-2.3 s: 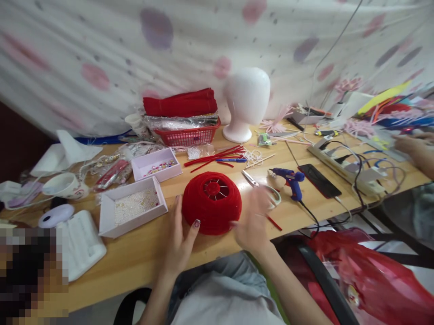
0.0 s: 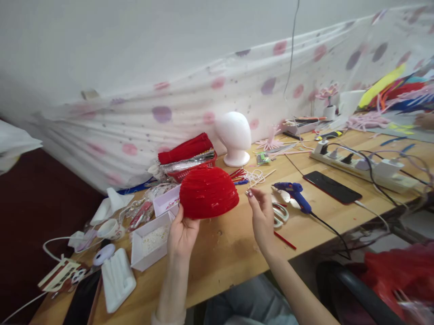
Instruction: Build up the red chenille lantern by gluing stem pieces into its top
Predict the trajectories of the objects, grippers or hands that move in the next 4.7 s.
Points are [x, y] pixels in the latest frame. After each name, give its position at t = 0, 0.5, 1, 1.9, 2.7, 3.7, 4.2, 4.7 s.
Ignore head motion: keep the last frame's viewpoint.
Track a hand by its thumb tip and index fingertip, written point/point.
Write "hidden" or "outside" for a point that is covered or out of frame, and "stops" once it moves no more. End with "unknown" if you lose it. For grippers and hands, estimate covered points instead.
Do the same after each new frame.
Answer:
red chenille lantern: [208, 193] [198, 180] [182, 176] [175, 186] [159, 192] [177, 194] [175, 196] [173, 199]
left hand: [181, 205]/[184, 189] [181, 196]/[181, 179] [167, 192]/[162, 177] [188, 202]/[171, 185] [163, 199]/[165, 190] [163, 200]/[182, 186] unknown
right hand: [248, 195]/[245, 192] [213, 189]/[211, 209] [213, 191]/[223, 204] [210, 184]/[211, 200] [186, 219]/[186, 175] [188, 222]/[179, 194] [194, 247]/[185, 210] [187, 262]/[171, 223]

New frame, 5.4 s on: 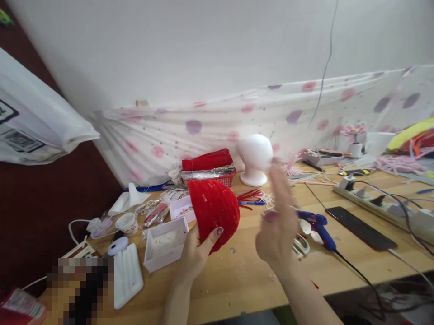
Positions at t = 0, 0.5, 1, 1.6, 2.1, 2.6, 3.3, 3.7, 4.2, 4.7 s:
red chenille lantern: [214, 213] [221, 223] [218, 224] [208, 230] [208, 231] [200, 218] [202, 226] [209, 226] [214, 231] [224, 233]
blue hot glue gun: [317, 226] [317, 226] [317, 226] [317, 226] [317, 226] [317, 226] [317, 226] [317, 226] [317, 226] [337, 222]
left hand: [226, 229]/[222, 225] [222, 246]/[221, 238] [205, 243]/[205, 231] [173, 234]/[176, 225] [167, 230]/[182, 218] [193, 225]/[196, 213] [213, 251]/[218, 241] [208, 239]/[213, 222] [216, 249]/[204, 228] [225, 236]/[219, 226]
right hand: [239, 207]/[248, 170] [240, 190]/[234, 164] [258, 185]/[251, 169] [259, 199]/[246, 184] [253, 226]/[253, 198] [249, 242]/[247, 222] [219, 273]/[217, 234] [238, 260]/[238, 227] [317, 237]/[349, 238] [335, 221]/[323, 234]

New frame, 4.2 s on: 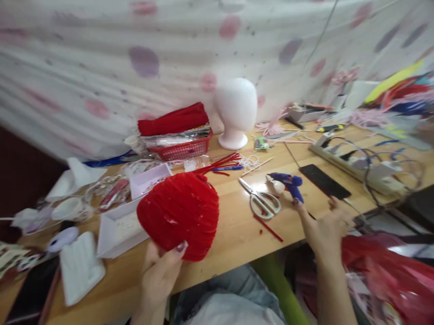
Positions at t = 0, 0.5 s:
red chenille lantern: [180, 216] [191, 219]
blue hot glue gun: [288, 184] [323, 187]
left hand: [180, 241]/[168, 213] [190, 226]/[187, 208]
right hand: [295, 200]/[323, 196] [325, 188]/[306, 202]

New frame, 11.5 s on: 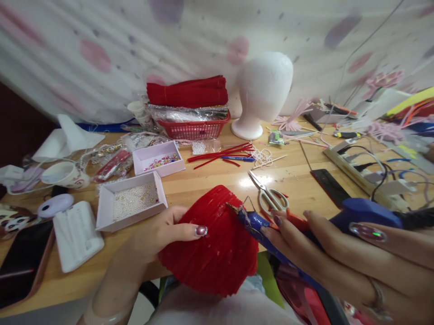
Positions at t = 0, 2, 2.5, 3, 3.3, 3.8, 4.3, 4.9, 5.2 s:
red chenille lantern: [211, 242] [203, 206] [199, 207] [195, 208] [216, 205] [216, 201] [215, 201] [209, 199] [208, 200]
blue hot glue gun: [329, 235] [308, 190] stops
short red chenille stem: hidden [278, 228] [273, 224] [283, 203] [261, 205] [247, 221] [236, 218] [249, 235] [247, 219]
left hand: [208, 232]/[205, 238] [186, 219]/[186, 207] unknown
right hand: [282, 280]/[254, 271] [320, 221]/[298, 224] [274, 221]/[271, 225] [288, 213]/[286, 199] [274, 220]/[258, 203] [242, 218]/[232, 211] [239, 225]/[225, 213] [242, 234]/[228, 230] [231, 213]/[228, 212]

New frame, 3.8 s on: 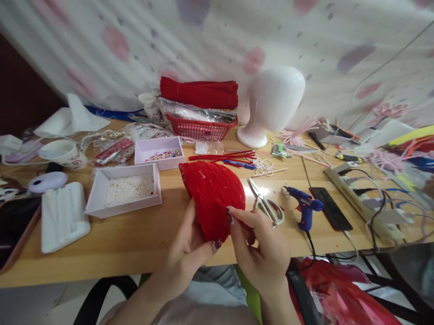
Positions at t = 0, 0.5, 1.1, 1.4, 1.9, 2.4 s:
red chenille lantern: [214, 200] [212, 200] [206, 197] [205, 198] [204, 198] [196, 202]
short red chenille stem: [243, 225] [231, 221] [243, 240] [243, 223] [245, 213] [231, 229]
left hand: [222, 234]/[205, 189] [219, 232]/[205, 190] [207, 228]/[196, 186] [205, 229]/[196, 184] [193, 220]/[195, 194] [181, 195]/[176, 185]
right hand: [237, 221]/[229, 212] [234, 229]/[221, 214] [235, 238]/[222, 231] [227, 214]/[225, 213] [247, 222]/[241, 225] [227, 228]/[224, 236]

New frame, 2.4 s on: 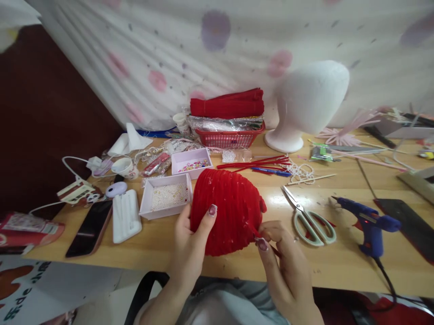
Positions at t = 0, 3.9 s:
red chenille lantern: [227, 211] [260, 257]
left hand: [213, 203]/[208, 194] [243, 228]/[248, 224]

